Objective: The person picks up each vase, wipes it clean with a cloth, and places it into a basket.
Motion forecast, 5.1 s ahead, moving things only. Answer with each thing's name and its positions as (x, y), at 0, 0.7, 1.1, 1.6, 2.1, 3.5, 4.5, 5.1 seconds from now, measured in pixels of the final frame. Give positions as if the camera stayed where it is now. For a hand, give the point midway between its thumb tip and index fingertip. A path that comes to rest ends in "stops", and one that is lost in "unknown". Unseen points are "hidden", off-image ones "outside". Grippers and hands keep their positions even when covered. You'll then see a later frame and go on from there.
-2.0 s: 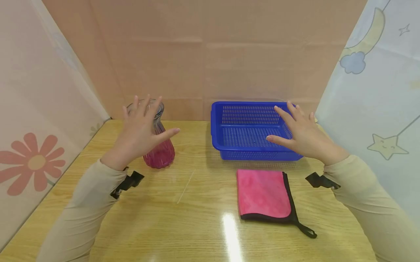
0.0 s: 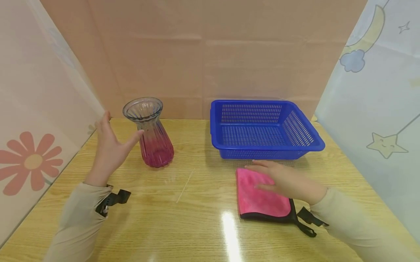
pink and black cloth: (264, 194) (264, 194) (264, 194) (265, 195) (264, 195) (263, 191) (259, 190) (255, 187)
right hand: (255, 179) (249, 196) (246, 198) (243, 196) (243, 196) (251, 182) (252, 179) (253, 177)

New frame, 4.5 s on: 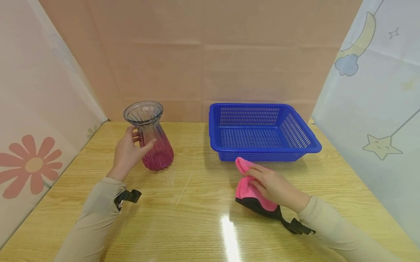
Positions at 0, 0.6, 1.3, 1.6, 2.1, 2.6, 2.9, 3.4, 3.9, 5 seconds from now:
pink and blue ribbed glass vase: (151, 137) (156, 140) (164, 144) (167, 146) stops
pink and black cloth: (257, 191) (254, 188) (249, 185) (247, 183) (243, 178) (237, 173) (232, 171) (222, 162) (206, 157) (191, 143)
left hand: (146, 133) (151, 136) (160, 141) (163, 143) (167, 145) (169, 148) stops
right hand: (251, 180) (252, 179) (254, 177) (253, 176) (253, 171) (246, 167) (242, 164) (232, 155) (216, 148) (201, 132)

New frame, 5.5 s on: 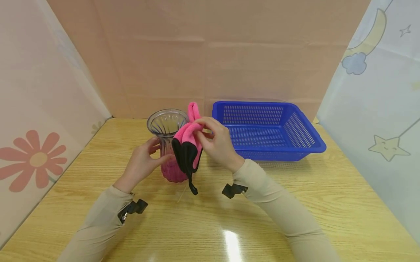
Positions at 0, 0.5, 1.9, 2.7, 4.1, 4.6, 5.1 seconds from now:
pink and black cloth: (188, 140) (187, 141) (187, 145) (184, 152) (187, 163) stops
right hand: (196, 129) (194, 129) (192, 133) (188, 141) (189, 151) stops

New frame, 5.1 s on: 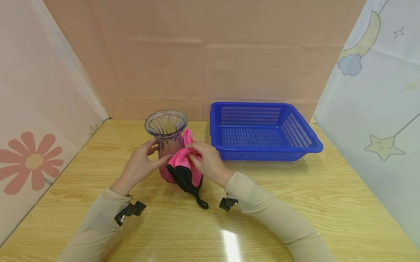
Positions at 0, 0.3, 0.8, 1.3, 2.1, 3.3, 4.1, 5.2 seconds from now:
pink and black cloth: (186, 164) (185, 163) (182, 156) (182, 147) (184, 143) (182, 148) (182, 157) (186, 166)
right hand: (188, 153) (187, 152) (185, 144) (189, 136) (191, 131) (188, 137) (186, 145) (190, 155)

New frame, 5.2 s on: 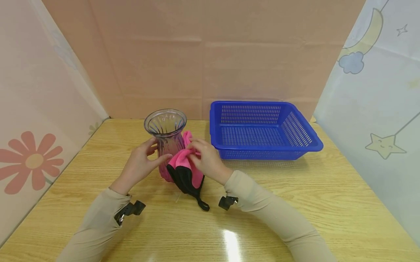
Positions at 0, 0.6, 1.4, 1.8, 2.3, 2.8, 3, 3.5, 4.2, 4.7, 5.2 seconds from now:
pink and black cloth: (186, 165) (189, 169) (188, 167) (184, 161) (182, 155) (181, 148) (183, 145) (183, 143) (180, 152) (182, 158) (184, 162)
right hand: (189, 154) (191, 158) (191, 156) (189, 150) (185, 143) (187, 136) (190, 133) (190, 131) (185, 140) (186, 145) (188, 150)

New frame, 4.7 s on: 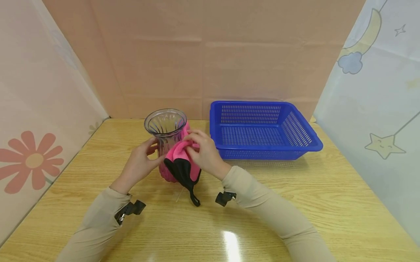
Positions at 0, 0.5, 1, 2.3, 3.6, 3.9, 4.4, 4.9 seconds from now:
pink and black cloth: (182, 157) (185, 162) (185, 163) (190, 167) (183, 148) (184, 144) (185, 142) (186, 141)
right hand: (186, 145) (188, 149) (190, 152) (192, 156) (188, 135) (190, 132) (192, 130) (193, 128)

